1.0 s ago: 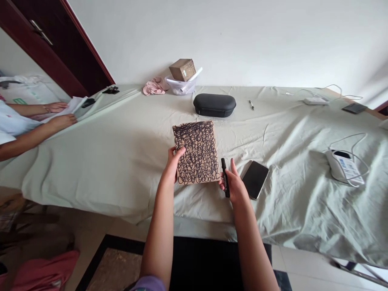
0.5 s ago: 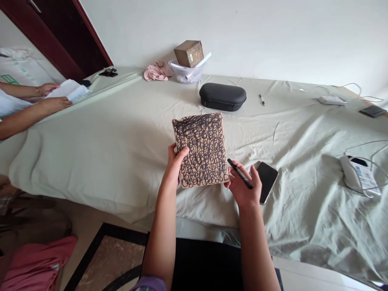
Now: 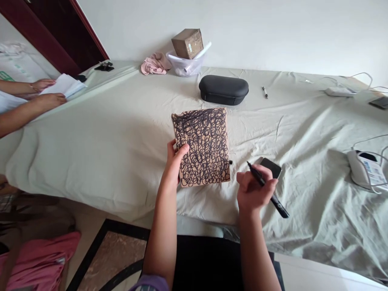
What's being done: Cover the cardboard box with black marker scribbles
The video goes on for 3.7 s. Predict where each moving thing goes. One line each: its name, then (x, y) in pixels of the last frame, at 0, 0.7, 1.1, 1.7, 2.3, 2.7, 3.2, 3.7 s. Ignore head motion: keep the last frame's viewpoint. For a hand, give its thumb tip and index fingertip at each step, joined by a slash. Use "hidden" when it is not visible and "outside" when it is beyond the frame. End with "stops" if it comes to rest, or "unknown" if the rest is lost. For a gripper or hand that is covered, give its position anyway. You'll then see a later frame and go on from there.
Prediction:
black marker: (267, 190) (255, 202) (254, 195) (260, 170) (247, 167) (248, 164) (251, 159) (244, 162)
black marker cap: (231, 162) (231, 162) (231, 162) (231, 162) (231, 162) (241, 155) (258, 144) hidden
right hand: (269, 177)/(254, 169) (232, 181)/(229, 185) (243, 175)/(241, 173) (259, 166)/(263, 159) (247, 169)/(240, 163) (227, 165)/(224, 160) (259, 144)/(251, 154) (245, 147)/(238, 151)

